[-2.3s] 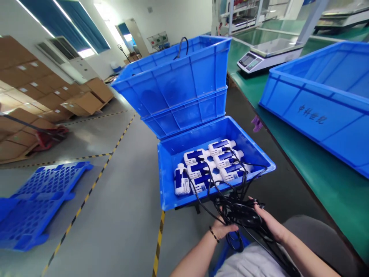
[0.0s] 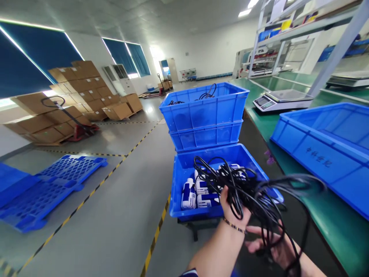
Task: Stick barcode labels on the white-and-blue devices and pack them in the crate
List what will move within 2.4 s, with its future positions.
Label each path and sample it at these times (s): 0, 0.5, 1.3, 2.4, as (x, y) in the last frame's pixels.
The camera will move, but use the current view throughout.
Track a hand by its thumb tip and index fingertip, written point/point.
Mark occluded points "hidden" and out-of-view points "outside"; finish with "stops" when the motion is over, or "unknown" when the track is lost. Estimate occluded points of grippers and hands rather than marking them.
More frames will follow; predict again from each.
bundle of black power cords: (242, 191) (216, 165) (216, 166) hidden
shallow blue crate with printed characters: (329, 146) (329, 146) (329, 146) (300, 191)
left hand: (226, 186)/(241, 184) (207, 160)/(220, 162) (226, 174)/(226, 165) (193, 166)/(192, 160)
right hand: (282, 219)/(253, 226) (243, 174)/(244, 175) (249, 188)/(246, 189) (323, 220)/(327, 219)

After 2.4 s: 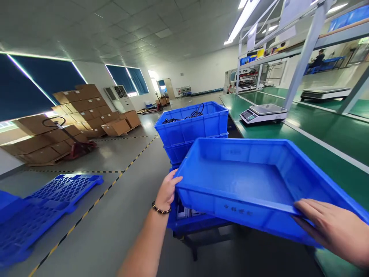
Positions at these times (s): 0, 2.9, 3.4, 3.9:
shallow blue crate with printed characters: (254, 187) (209, 182) (211, 184) (215, 189)
right hand: (285, 212)/(289, 212) (258, 202)/(267, 199) (254, 198)/(265, 195) (260, 213)/(270, 212)

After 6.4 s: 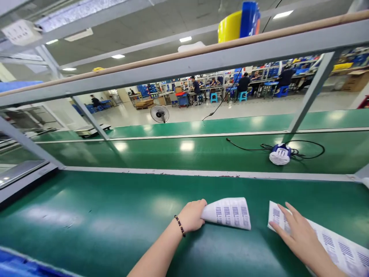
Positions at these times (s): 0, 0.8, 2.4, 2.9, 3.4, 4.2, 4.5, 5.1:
folded barcode label sheet: (227, 213) (204, 241) hidden hidden (202, 253) stops
white-and-blue corded device: (280, 155) (280, 155) (224, 153) (196, 160) (116, 223) (128, 228) (122, 235) (126, 232)
barcode label sticker: hidden (202, 221) (234, 129) (187, 123) (128, 148) (161, 201) (172, 218) (165, 230)
left hand: (203, 222)/(206, 212) (199, 220)/(201, 221) unknown
right hand: (270, 222)/(273, 206) (203, 222)/(199, 217) (232, 146)/(235, 141) (197, 146)/(192, 128) (154, 184)/(140, 159) unknown

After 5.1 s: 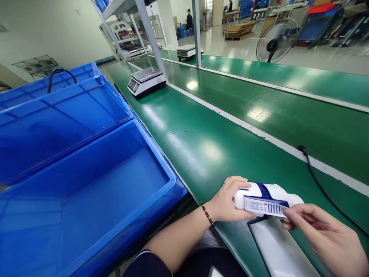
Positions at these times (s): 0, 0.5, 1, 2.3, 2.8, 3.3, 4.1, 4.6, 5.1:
left hand: (258, 222)/(252, 188) (258, 224)/(252, 189) (259, 223)/(252, 189) (260, 225)/(252, 188) (260, 223)/(252, 189) (259, 223)/(252, 188) (254, 202)/(252, 189) (253, 223)/(250, 187) unknown

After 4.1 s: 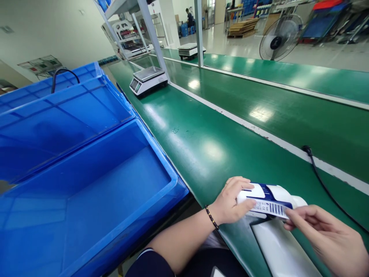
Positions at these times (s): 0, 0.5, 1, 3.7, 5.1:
folded barcode label sheet: (281, 251) (281, 251) (281, 251) (281, 251) (315, 274)
white-and-blue corded device: (270, 200) (267, 200) hidden (128, 204) hidden
left hand: (257, 203)/(255, 189) (256, 225)/(253, 188) unknown
right hand: (289, 217)/(291, 216) (285, 211)/(287, 213) (210, 189)/(220, 173) (237, 259)/(236, 235) outside/(348, 275)

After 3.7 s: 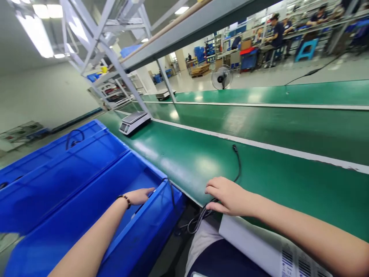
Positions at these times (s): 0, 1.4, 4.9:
folded barcode label sheet: (271, 250) (281, 215) (297, 205)
barcode label sticker: hidden (289, 206) (332, 166)
left hand: (154, 197)/(156, 187) (286, 204)/(281, 206) (267, 194)/(268, 188)
right hand: (207, 206)/(209, 197) (291, 205)/(287, 205) (310, 194)/(335, 174)

